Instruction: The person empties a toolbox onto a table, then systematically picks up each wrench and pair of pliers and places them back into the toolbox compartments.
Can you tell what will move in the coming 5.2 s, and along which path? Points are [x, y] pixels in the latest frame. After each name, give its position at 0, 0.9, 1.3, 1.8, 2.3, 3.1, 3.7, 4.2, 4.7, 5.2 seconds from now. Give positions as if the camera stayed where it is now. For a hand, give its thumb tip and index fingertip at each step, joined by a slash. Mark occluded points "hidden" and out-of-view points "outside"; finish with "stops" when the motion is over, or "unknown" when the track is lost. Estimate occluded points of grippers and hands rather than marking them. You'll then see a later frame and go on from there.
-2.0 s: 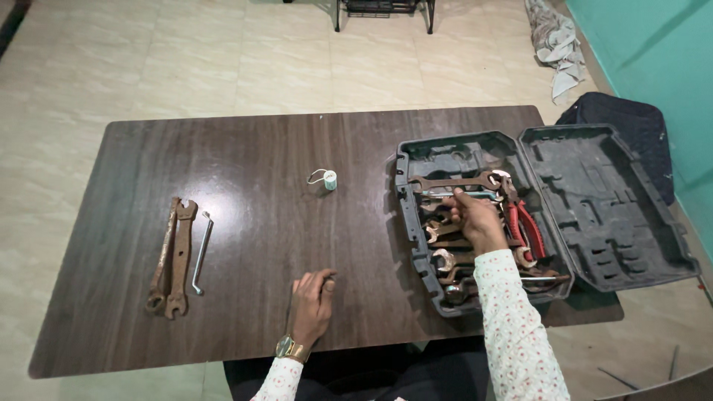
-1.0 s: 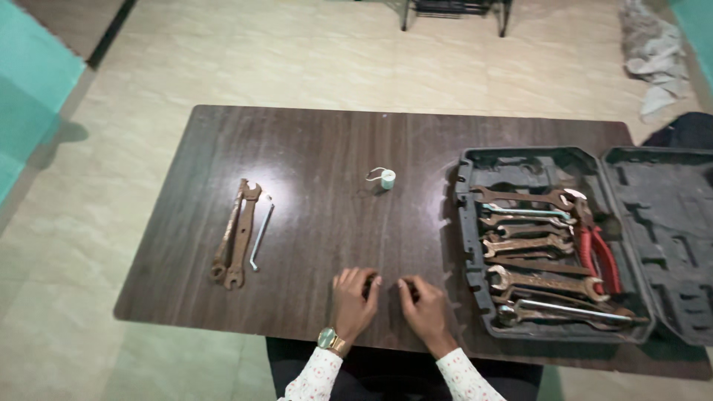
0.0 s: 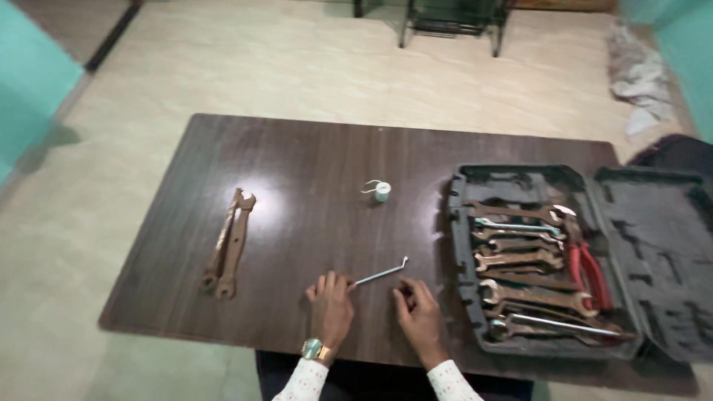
thin silver offset ring wrench: [373, 277] [401, 291] [529, 196] [528, 205] [527, 205] [527, 205] [527, 205] [527, 205] [527, 205] hidden
flat rusty double open-end wrench: [235, 245] [235, 245] [235, 245] [235, 245] [235, 245] [246, 242] [364, 266] [391, 278] [398, 274] [515, 191]
left hand: [349, 288]/[350, 283] [346, 280]/[347, 266] [348, 278]/[347, 267] [352, 279]/[349, 269] [354, 277]/[352, 271] [251, 267]/[248, 244] [352, 291]/[343, 267] [369, 291]/[368, 271] [348, 250]/[348, 251] [348, 249]/[348, 249]
right hand: [397, 293]/[402, 281] [418, 292]/[409, 283] [538, 196]/[534, 194] [520, 200]/[518, 195] [372, 292]/[374, 282] [374, 291]/[374, 284] [374, 285]/[376, 283] [393, 279]/[391, 284] [399, 272]/[397, 281] [513, 190]/[509, 195]

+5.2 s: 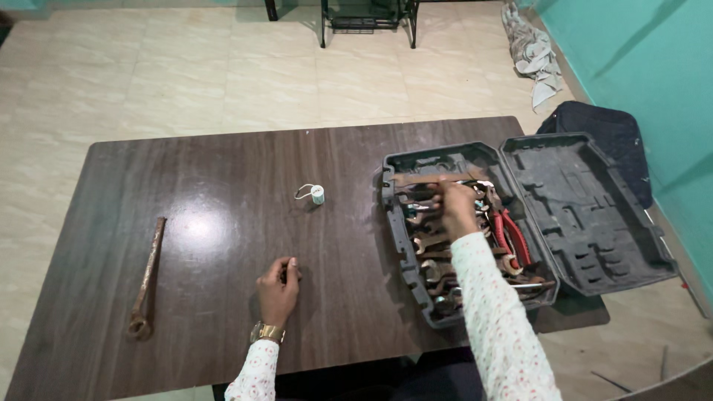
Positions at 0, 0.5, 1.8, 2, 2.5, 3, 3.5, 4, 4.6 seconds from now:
right hand: [441, 178]/[438, 182] [443, 181]/[439, 185] [441, 182]/[426, 169] [435, 171]/[426, 167] [441, 175]/[431, 164] [446, 181]/[434, 171] [461, 190]/[442, 170] [462, 187]/[444, 166] [330, 304]/[330, 284]

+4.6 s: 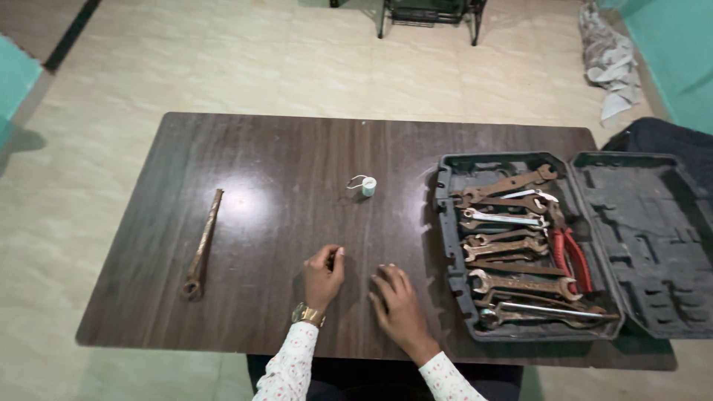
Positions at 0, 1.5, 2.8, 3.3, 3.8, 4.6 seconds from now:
long rusty single ring wrench: [206, 243] [379, 295] [528, 173] [513, 171] stops
left hand: [341, 248]/[338, 247] [374, 302]/[370, 289] [333, 260]/[336, 250] [340, 258]/[341, 253] [346, 257]/[342, 254] [376, 187]/[369, 162]
right hand: [372, 295]/[375, 275] [382, 292]/[377, 279] [533, 178]/[520, 168] [506, 183]/[507, 165] [460, 197]/[465, 187] [393, 289]/[394, 277]

